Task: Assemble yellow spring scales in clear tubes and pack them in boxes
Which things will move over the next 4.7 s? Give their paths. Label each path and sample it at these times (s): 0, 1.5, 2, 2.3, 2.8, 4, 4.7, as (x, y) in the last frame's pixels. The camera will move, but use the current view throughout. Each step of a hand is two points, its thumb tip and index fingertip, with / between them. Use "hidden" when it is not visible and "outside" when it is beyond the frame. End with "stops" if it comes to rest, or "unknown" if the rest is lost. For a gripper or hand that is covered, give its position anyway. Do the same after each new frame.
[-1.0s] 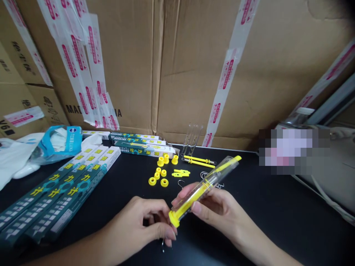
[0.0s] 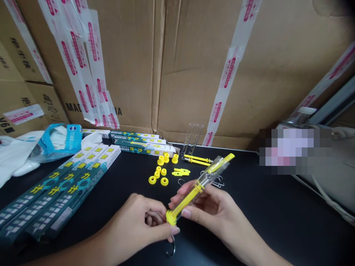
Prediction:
clear tube spring scale with yellow rod and hook: (198, 188) (193, 184) (197, 184) (196, 185) (200, 184) (204, 183) (196, 185)
left hand: (179, 229)/(175, 236) (181, 220)/(172, 236) (177, 210)/(171, 220) (175, 212)/(170, 229) (172, 218)/(176, 194) (177, 217)/(165, 185) (171, 224)/(173, 201)
right hand: (180, 213)/(180, 195) (176, 204)/(178, 180) (187, 193)/(184, 177) (182, 197)/(183, 185) (185, 191)/(187, 184) (192, 190)/(195, 186) (181, 197)/(179, 184)

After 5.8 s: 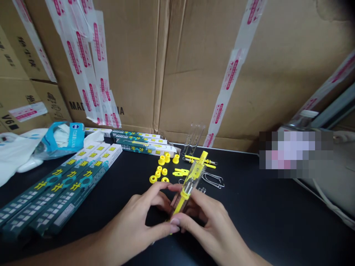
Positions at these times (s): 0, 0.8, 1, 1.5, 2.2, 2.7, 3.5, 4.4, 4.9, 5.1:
clear tube spring scale with yellow rod and hook: (189, 188) (178, 201) (175, 201) (171, 207) (171, 198) (170, 201) (158, 191) (159, 194) stops
yellow flanged end cap: (176, 159) (176, 159) (176, 159) (176, 159) (176, 159) (176, 159) (176, 159) (207, 184) (205, 182) (203, 181)
left hand: (178, 227)/(178, 192) (158, 226)/(173, 212) (155, 224)/(166, 217) (165, 227)/(162, 222) (152, 170)/(160, 194) (167, 197)/(173, 198) (167, 185)/(164, 199) (166, 197)/(165, 194) (165, 201)/(166, 197) (164, 198)/(165, 194)
right hand: (169, 217)/(166, 193) (171, 216)/(172, 178) (180, 197)/(171, 183) (178, 209)/(178, 184) (193, 184)/(191, 177) (182, 203)/(184, 189) (179, 163)/(181, 158) (195, 188)/(201, 184) (196, 189)/(198, 181) (198, 186)/(196, 177)

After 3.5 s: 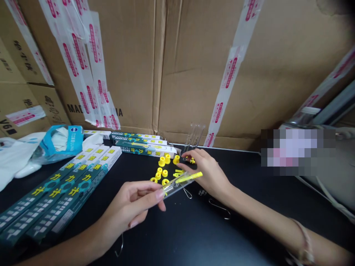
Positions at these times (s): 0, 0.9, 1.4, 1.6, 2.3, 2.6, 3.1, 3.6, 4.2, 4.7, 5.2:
clear tube spring scale with yellow rod and hook: (158, 194) (160, 197) (162, 198) (161, 197) (163, 198) (162, 198) (162, 200) (163, 203) (164, 203) (165, 205) (165, 200)
yellow flanged end cap: (176, 160) (209, 187) (207, 184) (205, 182) (198, 184) (198, 185) (199, 188) (199, 192) (197, 194) (197, 198) (199, 189)
left hand: (167, 189)/(165, 202) (167, 200)/(166, 197) (166, 205)/(167, 199) (165, 201)/(166, 196) (162, 205)/(160, 202) (164, 206)/(158, 201) (163, 206)/(157, 204) (162, 208)/(157, 209) (166, 209)/(165, 203) (173, 214)/(170, 206) (171, 204)/(164, 204)
right hand: (180, 164)/(181, 159) (197, 190)/(203, 185) (197, 191)/(199, 183) (200, 188)/(197, 179) (201, 185)/(196, 181) (202, 186)/(196, 177) (202, 192)/(196, 180) (200, 193)/(196, 188) (197, 199)/(194, 187) (197, 200)/(197, 193) (205, 188)/(196, 179)

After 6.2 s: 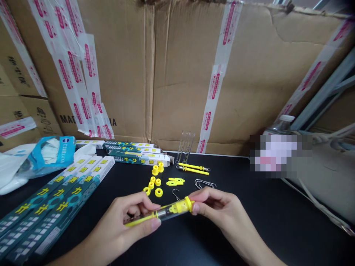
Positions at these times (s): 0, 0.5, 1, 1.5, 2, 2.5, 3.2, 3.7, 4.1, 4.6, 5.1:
clear tube spring scale with yellow rod and hook: (155, 214) (158, 216) (135, 223) (128, 234) (127, 232) (128, 232) (156, 215) (157, 211) (155, 209) (146, 194) (150, 199)
yellow flanged end cap: (186, 205) (188, 204) (167, 216) (166, 223) (169, 224) (167, 222) (186, 199) (187, 199) (186, 195) (176, 173) (181, 183)
left hand: (163, 219)/(154, 220) (166, 221)/(160, 220) (181, 235)/(172, 198) (171, 225)/(170, 226) (173, 227)/(174, 225) (170, 223)/(172, 221) (161, 219)/(164, 197) (144, 182)/(161, 200) (157, 202)/(166, 202) (137, 178)/(153, 186) (149, 192)/(157, 193)
right hand: (187, 204)/(191, 205) (192, 197)/(192, 201) (173, 211)/(175, 216) (176, 214)/(175, 224) (172, 214)/(174, 225) (176, 214)/(175, 224) (190, 193)/(189, 198) (192, 192)/(190, 195) (192, 190)/(186, 190) (179, 187)/(173, 186) (163, 179)/(162, 178)

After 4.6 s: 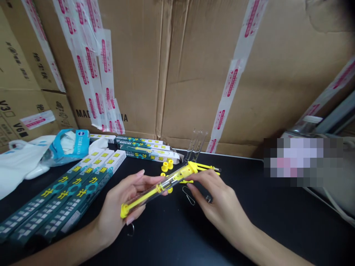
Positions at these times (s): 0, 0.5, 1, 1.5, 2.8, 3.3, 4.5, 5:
clear tube spring scale with yellow rod and hook: (159, 188) (163, 194) (163, 194) (165, 197) (170, 208) (185, 200) (196, 225) (195, 224)
yellow flanged end cap: (190, 169) (194, 180) (192, 182) (194, 186) (197, 190) (209, 178) (203, 191) (202, 190)
small yellow knob nut: (172, 176) (174, 175) (206, 178) (205, 183) (206, 184) (215, 173) (207, 180) (207, 180)
left hand: (151, 172)/(166, 181) (162, 187)/(168, 189) (166, 194)/(166, 189) (168, 199)/(167, 194) (168, 231)/(176, 201) (173, 247)/(185, 194) unknown
right hand: (191, 184)/(185, 183) (173, 175)/(172, 174) (208, 180)/(200, 174) (205, 186)/(198, 177) (208, 186)/(197, 176) (213, 174)/(207, 167) (208, 184)/(197, 171) (206, 185)/(201, 188)

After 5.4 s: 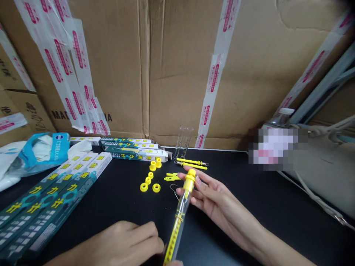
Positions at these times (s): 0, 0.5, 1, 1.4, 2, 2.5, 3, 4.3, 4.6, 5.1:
clear tube spring scale with yellow rod and hook: (180, 217) (177, 195) (174, 196) (175, 194) (181, 195) (183, 193) (179, 195) (179, 200) (176, 204) (176, 206)
yellow flanged end cap: (189, 183) (197, 172) (198, 173) (198, 172) (202, 169) (202, 169) (199, 171) (196, 174) stops
small yellow knob nut: (192, 174) (204, 166) (204, 167) (204, 167) (208, 164) (208, 165) (205, 166) (202, 169) stops
right hand: (193, 176)/(185, 167) (203, 170)/(201, 169) (203, 168)/(197, 159) (202, 169)/(198, 167) (206, 166)/(199, 163) (205, 167)/(198, 164) (203, 169)/(198, 164) (200, 172)/(196, 167) stops

